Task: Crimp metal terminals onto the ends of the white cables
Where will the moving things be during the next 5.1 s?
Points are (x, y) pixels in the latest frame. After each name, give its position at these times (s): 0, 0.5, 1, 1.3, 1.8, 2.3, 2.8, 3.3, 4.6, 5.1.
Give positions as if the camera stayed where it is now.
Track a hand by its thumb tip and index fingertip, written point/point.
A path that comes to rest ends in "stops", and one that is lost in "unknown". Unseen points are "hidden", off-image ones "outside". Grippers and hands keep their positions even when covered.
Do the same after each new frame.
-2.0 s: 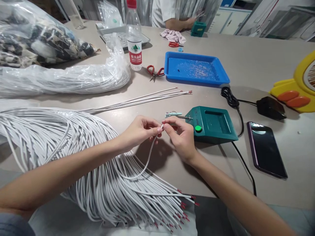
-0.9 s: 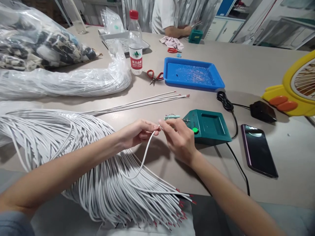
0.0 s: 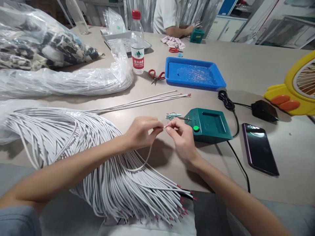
white cable: (149, 155) (151, 146) (151, 147) (150, 147) (151, 146) (150, 143) (150, 144) (152, 149) hidden hidden
left hand: (163, 129)/(162, 131) (160, 119)/(162, 113) (162, 123)/(162, 118) (161, 124)/(163, 120) (160, 124)/(162, 120) (160, 121)/(161, 116) (162, 116)/(165, 105) (165, 125)/(169, 112) (162, 129)/(163, 131) (127, 102)/(130, 106)
right hand: (167, 127)/(167, 131) (177, 119)/(178, 115) (177, 121)/(180, 122) (174, 121)/(176, 124) (174, 116)/(177, 113) (185, 109)/(180, 106) (160, 121)/(158, 116) (163, 123)/(160, 126) (181, 117)/(175, 122) (172, 120)/(167, 126)

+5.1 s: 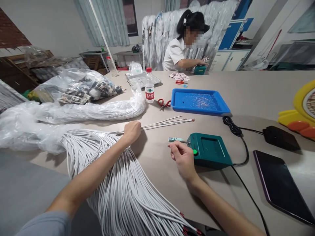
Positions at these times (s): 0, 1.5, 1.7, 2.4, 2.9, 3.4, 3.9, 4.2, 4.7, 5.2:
white cable: (150, 125) (156, 171) (155, 170) (152, 171) stops
left hand: (138, 127)/(140, 129) (169, 154)/(169, 156) (170, 154)/(167, 157) (168, 155)/(164, 156) (168, 152)/(163, 155) (167, 152)/(165, 154) stops
right hand: (171, 143)/(168, 148) (166, 147)/(166, 146) (167, 147)/(168, 141) (166, 148)/(165, 146) (169, 146)/(169, 149) (166, 145)/(167, 151) (168, 147)/(167, 138) (167, 147)/(164, 140) (167, 147)/(165, 143) (169, 148)/(167, 143)

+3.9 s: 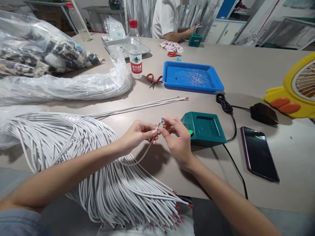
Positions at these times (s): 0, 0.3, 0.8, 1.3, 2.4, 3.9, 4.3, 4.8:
white cable: (144, 156) (144, 156) (144, 156) (144, 155) (137, 154) stops
left hand: (161, 133)/(160, 138) (161, 132)/(160, 137) (160, 132)/(160, 137) (160, 133)/(158, 137) (158, 132)/(156, 137) (158, 129)/(157, 132) (158, 131)/(158, 135) (158, 132)/(159, 135)
right hand: (162, 129)/(161, 118) (161, 129)/(158, 120) (162, 129)/(159, 124) (164, 130)/(161, 124) (165, 132)/(164, 122) (164, 131)/(159, 126) (166, 124)/(159, 128) (168, 126)/(161, 124)

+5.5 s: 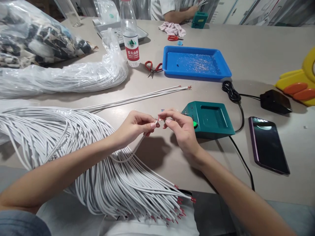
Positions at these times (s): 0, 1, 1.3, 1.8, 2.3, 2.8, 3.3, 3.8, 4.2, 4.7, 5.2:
white cable: (136, 149) (138, 151) (141, 153) (137, 151) (135, 153) (137, 141) (145, 143) (144, 145) (144, 145) (144, 143) (138, 150)
left hand: (158, 126)/(158, 129) (162, 126)/(158, 129) (160, 127)/(160, 132) (156, 120)/(155, 125) (158, 127)/(156, 130) (150, 113)/(152, 115) (157, 118)/(160, 109) (159, 121)/(161, 114) (157, 122)/(160, 115) (156, 121)/(160, 115) (159, 119)/(163, 106)
right hand: (166, 119)/(158, 117) (160, 122)/(158, 124) (162, 123)/(162, 128) (164, 118)/(161, 118) (162, 123)/(158, 124) (157, 123)/(161, 131) (175, 117)/(176, 115) (174, 118)/(176, 119) (173, 119)/(175, 120) (181, 108)/(178, 108) (163, 121)/(162, 116)

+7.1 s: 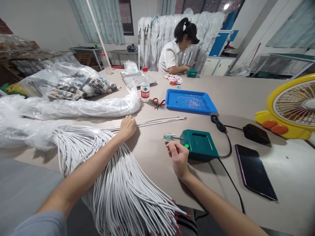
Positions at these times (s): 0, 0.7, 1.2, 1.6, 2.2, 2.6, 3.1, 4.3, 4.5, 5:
white cable: (146, 123) (179, 195) (151, 164) (147, 164) (145, 163) (148, 166) stops
left hand: (133, 122)/(135, 124) (173, 183)/(169, 189) (166, 150)/(162, 156) (164, 149)/(161, 154) (163, 147)/(162, 153) (163, 151)/(161, 154) (163, 149)/(160, 152) stops
right hand: (170, 143)/(166, 149) (162, 143)/(161, 149) (168, 142)/(164, 143) (164, 146)/(162, 148) (173, 142)/(171, 143) (163, 147)/(162, 150) (170, 142)/(170, 144) (163, 145)/(162, 142) (163, 146)/(163, 143) (166, 143)/(164, 142)

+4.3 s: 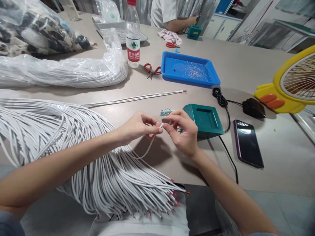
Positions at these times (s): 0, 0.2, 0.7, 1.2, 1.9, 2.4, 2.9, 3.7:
left hand: (165, 132)/(159, 133) (165, 133)/(159, 133) (165, 132)/(159, 131) (165, 131)/(162, 136) (167, 133)/(161, 136) (165, 130)/(159, 134) (166, 132)/(161, 135) (163, 126)/(163, 127)
right hand: (164, 124)/(163, 120) (164, 125)/(164, 121) (169, 121)/(166, 121) (164, 123)/(164, 127) (169, 125)/(161, 121) (171, 124)/(162, 121) (163, 123)/(162, 125) (167, 122)/(166, 118)

